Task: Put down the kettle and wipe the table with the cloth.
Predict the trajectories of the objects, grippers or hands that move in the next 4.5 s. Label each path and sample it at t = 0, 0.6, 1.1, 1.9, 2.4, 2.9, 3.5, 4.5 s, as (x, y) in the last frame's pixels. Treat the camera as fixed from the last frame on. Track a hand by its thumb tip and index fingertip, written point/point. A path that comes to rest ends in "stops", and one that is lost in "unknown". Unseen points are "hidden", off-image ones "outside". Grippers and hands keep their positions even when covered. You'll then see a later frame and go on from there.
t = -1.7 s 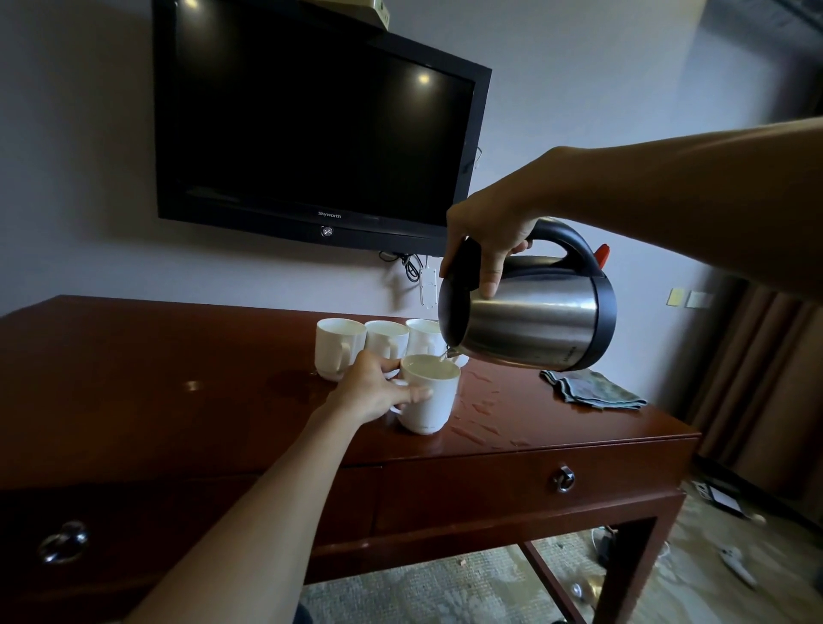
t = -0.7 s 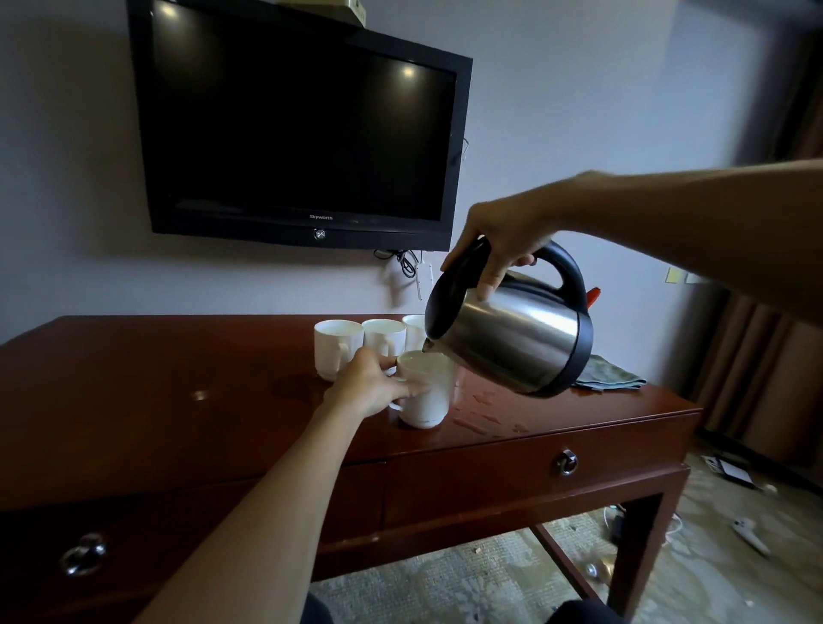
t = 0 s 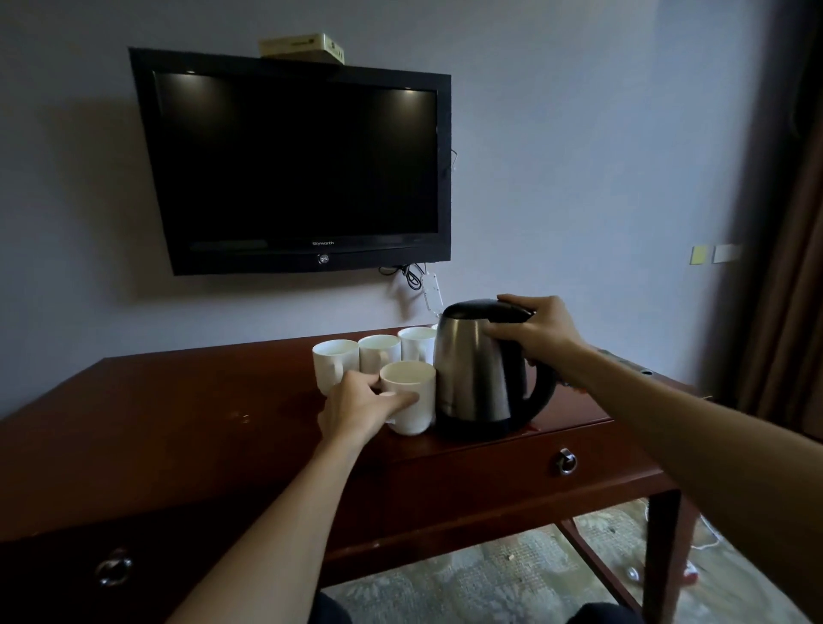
stainless steel kettle with black handle: (486, 368) (483, 370) (485, 370) (486, 370) (485, 367) (538, 358) (515, 325) (508, 314)
white ceramic cup: (409, 396) (374, 400) (294, 404) (288, 373) stops
folded grey-green cloth: (626, 363) (626, 363) (626, 363) (626, 363) (626, 363) (626, 363) (626, 363) (590, 356)
left hand: (415, 389)/(389, 401) (391, 396)/(362, 404) (309, 396)/(266, 405) (311, 366)/(263, 373) (359, 347)/(335, 325) (495, 389)/(484, 368) (531, 374)/(520, 351) (589, 365)/(576, 359)
right hand: (486, 329)/(498, 298) (486, 329)/(502, 299) (487, 330)/(503, 299) (490, 332)/(504, 299) (490, 329)/(505, 300) (538, 322)/(562, 299) (520, 298)/(549, 282) (593, 363)/(587, 362)

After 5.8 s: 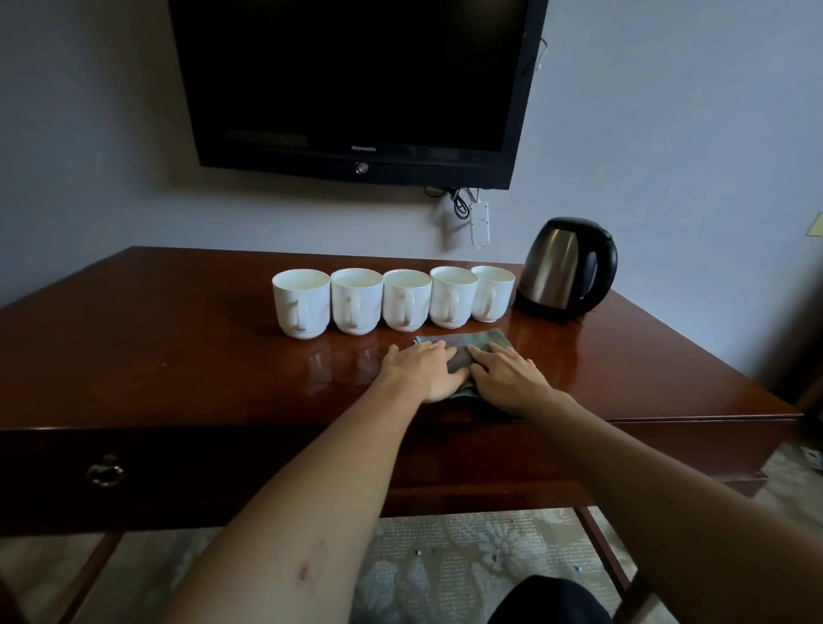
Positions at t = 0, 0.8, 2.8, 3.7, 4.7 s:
folded grey-green cloth: (459, 362) (235, 398) (288, 391) (578, 375) (520, 359)
left hand: (467, 363)/(453, 347) (269, 388)/(264, 360) (300, 382)/(296, 357) (569, 379)/(557, 354) (522, 365)/(498, 345)
right hand: (474, 361)/(469, 351) (278, 383)/(285, 364) (305, 382)/(320, 362) (579, 378)/(576, 367) (521, 365)/(517, 344)

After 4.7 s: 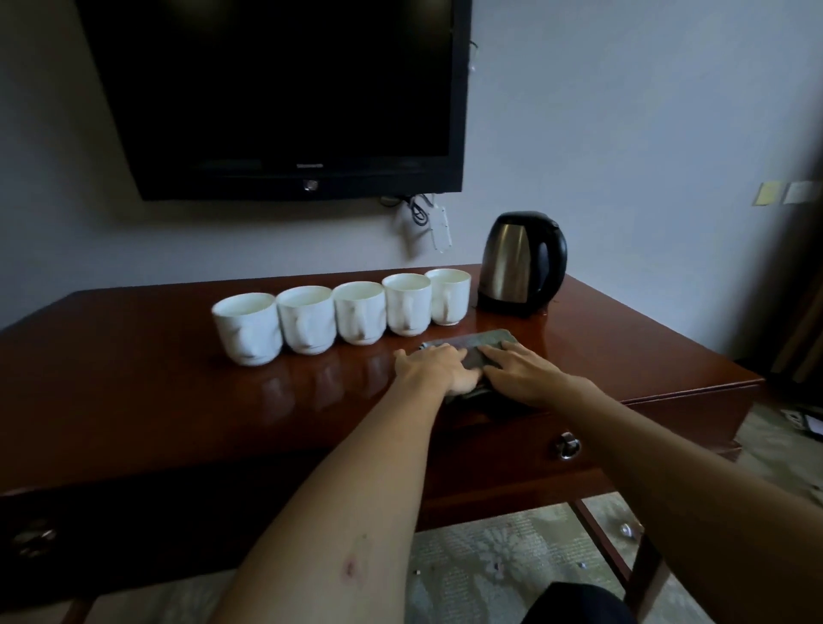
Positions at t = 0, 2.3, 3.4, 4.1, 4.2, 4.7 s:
folded grey-green cloth: (471, 359) (108, 306) (417, 283) (430, 289) (430, 290) (432, 269)
left hand: (480, 365)/(457, 348) (110, 305)/(108, 294) (417, 286)/(420, 270) (429, 297)/(427, 279) (430, 296)/(428, 278) (434, 288)/(431, 274)
right hand: (481, 365)/(477, 344) (119, 309)/(122, 289) (427, 289)/(428, 272) (430, 303)/(440, 282) (431, 303)/(440, 281) (434, 254)/(447, 252)

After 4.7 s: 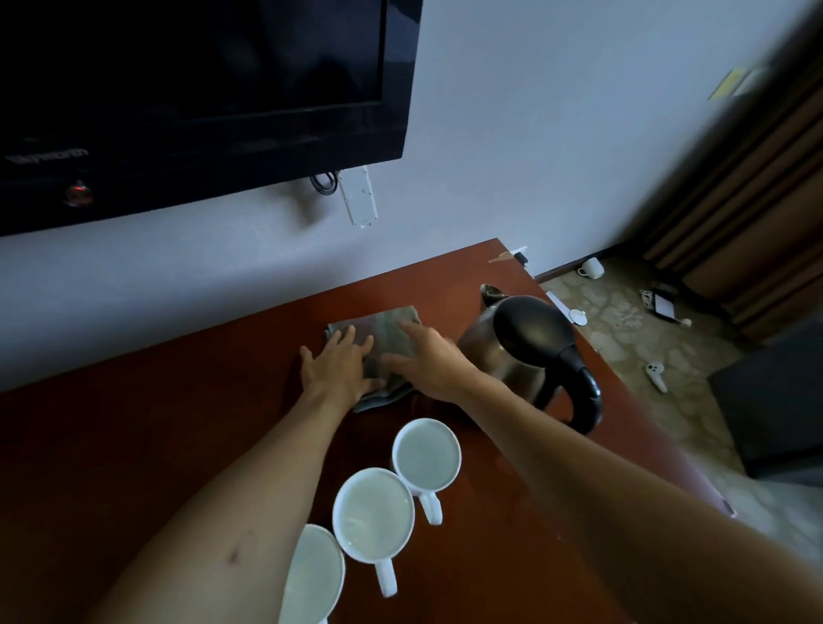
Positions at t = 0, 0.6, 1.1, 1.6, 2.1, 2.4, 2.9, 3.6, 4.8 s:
stainless steel kettle with black handle: (522, 354) (538, 335) stops
folded grey-green cloth: (379, 352) (385, 356) (377, 357) (433, 377) (489, 425) (549, 456) (588, 460) (501, 581) outside
left hand: (384, 379)/(370, 330) (385, 379)/(370, 330) (388, 384)/(375, 333) (428, 403)/(427, 355) (466, 438)/(486, 394) (516, 474)/(536, 418) (580, 490)/(580, 430) outside/(486, 543) outside
right hand: (389, 361)/(400, 325) (439, 373)/(427, 357) (384, 371)/(377, 328) (426, 403)/(444, 356) (477, 439)/(505, 398) (536, 479)/(562, 429) (599, 504)/(590, 429) outside/(481, 535) outside

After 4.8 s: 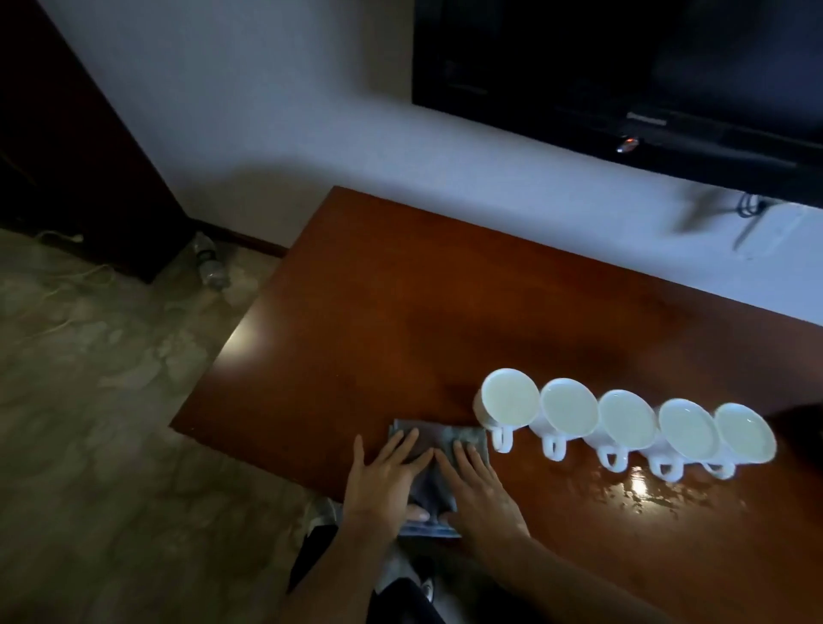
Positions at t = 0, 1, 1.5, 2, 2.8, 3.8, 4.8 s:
folded grey-green cloth: (435, 477) (340, 329) (358, 282) (381, 288) (481, 277) (746, 407) outside
left hand: (431, 509)/(433, 440) (345, 352)/(340, 302) unknown
right hand: (433, 512)/(436, 437) (349, 349)/(344, 301) (367, 298)/(363, 255) (392, 305)/(389, 265) (485, 303)/(487, 258) (732, 431)/(768, 397) outside

